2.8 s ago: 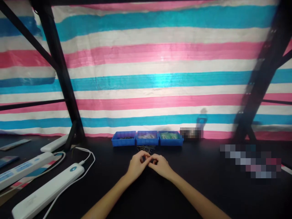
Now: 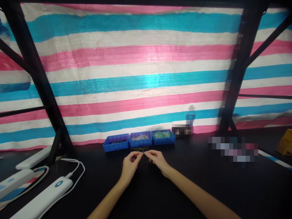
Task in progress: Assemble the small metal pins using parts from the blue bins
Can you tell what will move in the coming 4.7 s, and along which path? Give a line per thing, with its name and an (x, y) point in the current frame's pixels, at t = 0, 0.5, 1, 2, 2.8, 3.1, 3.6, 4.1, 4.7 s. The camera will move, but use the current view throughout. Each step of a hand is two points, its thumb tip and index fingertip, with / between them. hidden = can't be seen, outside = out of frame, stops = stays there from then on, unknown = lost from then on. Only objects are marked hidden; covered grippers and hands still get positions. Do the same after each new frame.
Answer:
left hand: (143, 154)/(142, 155) (145, 156)/(144, 157) (144, 155)/(142, 154) (116, 145)/(116, 142) (129, 150)/(127, 144) (138, 158)/(140, 153) (135, 158)/(138, 155) (137, 159)/(141, 156) (137, 159)/(139, 155)
right hand: (145, 153)/(144, 155) (146, 151)/(145, 155) (145, 155)/(143, 156) (143, 159)/(143, 161) (142, 160)/(142, 163) (142, 160)/(142, 163) (142, 160)/(141, 163) (147, 152)/(147, 156) (156, 145)/(161, 157)

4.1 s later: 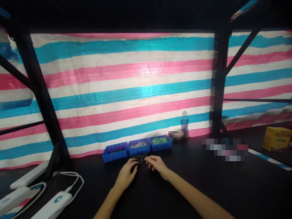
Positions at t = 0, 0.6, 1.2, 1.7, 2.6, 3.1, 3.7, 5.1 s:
right hand: (146, 158)/(146, 162) (154, 151)/(159, 162) (155, 151)/(160, 162) (155, 151)/(160, 162) (152, 154)/(154, 157) (152, 154)/(154, 157) (152, 155)/(154, 158) (148, 159)/(150, 161)

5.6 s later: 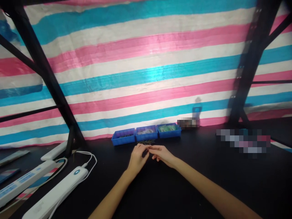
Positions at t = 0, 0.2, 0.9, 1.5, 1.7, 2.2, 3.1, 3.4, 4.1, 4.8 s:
small metal pin: (149, 149) (150, 148) (150, 148) (142, 142) (128, 140) hidden hidden hidden hidden hidden
left hand: (149, 152)/(152, 147) (149, 150)/(151, 146) (149, 148)/(149, 147) (142, 144)/(141, 143) (129, 140)/(127, 140) (122, 137)/(121, 135) (147, 155)/(148, 153) (146, 152)/(147, 154) (145, 153)/(143, 154) (148, 154)/(145, 155)
right hand: (150, 150)/(147, 149) (150, 148)/(148, 147) (149, 152)/(147, 153) (153, 145)/(150, 145) (152, 146)/(149, 146) (151, 148)/(148, 148) (149, 151)/(146, 153) (148, 152)/(146, 154) (147, 158)/(144, 160) (153, 155)/(150, 150)

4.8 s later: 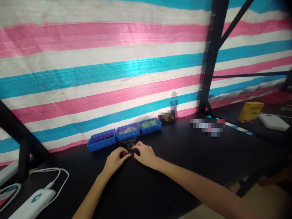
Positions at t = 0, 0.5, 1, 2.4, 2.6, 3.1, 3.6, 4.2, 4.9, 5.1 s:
small metal pin: (131, 155) (131, 154) (131, 150) (130, 150) (122, 144) hidden hidden hidden hidden hidden
left hand: (130, 154)/(128, 155) (130, 154)/(129, 156) (129, 151)/(128, 151) (130, 152)/(128, 152) (121, 145)/(120, 144) (105, 143)/(102, 139) (125, 152)/(126, 146) (129, 155)/(132, 152) (123, 151)/(122, 151) (125, 151)/(122, 153)

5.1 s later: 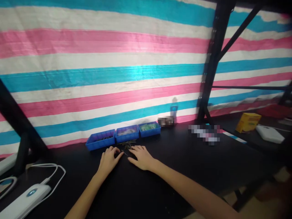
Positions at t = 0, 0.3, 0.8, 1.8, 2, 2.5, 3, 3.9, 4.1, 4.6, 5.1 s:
small metal pin: hidden hidden hidden (128, 164) (128, 164) (128, 164) (128, 164) (125, 164) (128, 159) (128, 155) (126, 151)
left hand: (123, 152)/(120, 154) (123, 152)/(122, 153) (127, 151)/(127, 152) (130, 151)/(130, 150) (129, 149)/(129, 148) (125, 147)/(125, 146) (100, 143)/(99, 140) (122, 155)/(122, 155) (127, 159)/(127, 160) (126, 154)/(126, 156) (125, 150)/(126, 153)
right hand: (129, 159)/(129, 150) (129, 159)/(129, 150) (131, 152)/(130, 154) (133, 147)/(132, 148) (130, 151)/(131, 154) (131, 150)/(130, 151) (127, 164)/(127, 163) (127, 164)/(128, 164) (128, 162)/(128, 161) (129, 156)/(130, 157) (129, 154)/(129, 154)

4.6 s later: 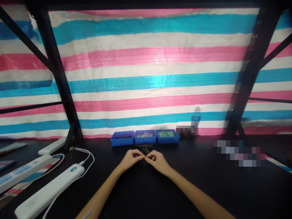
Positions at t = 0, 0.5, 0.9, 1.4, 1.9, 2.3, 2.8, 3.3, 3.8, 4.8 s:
small metal pin: (145, 157) (144, 152) (147, 154) (146, 156) (146, 152) (144, 149) hidden hidden hidden hidden
left hand: (144, 156)/(144, 157) (144, 151)/(144, 154) (147, 156)/(146, 157) (148, 157)/(146, 157) (146, 153)/(146, 153) (142, 149)/(143, 148) (120, 139)/(121, 138) (119, 138)/(122, 136) (144, 157)/(147, 154) (145, 157)/(145, 157)
right hand: (146, 158)/(147, 159) (147, 156)/(147, 157) (149, 152)/(148, 153) (148, 153)/(148, 154) (148, 153)/(148, 154) (148, 154)/(148, 154) (148, 154)/(148, 155) (148, 156)/(148, 156) (148, 156)/(147, 157) (147, 161)/(146, 154)

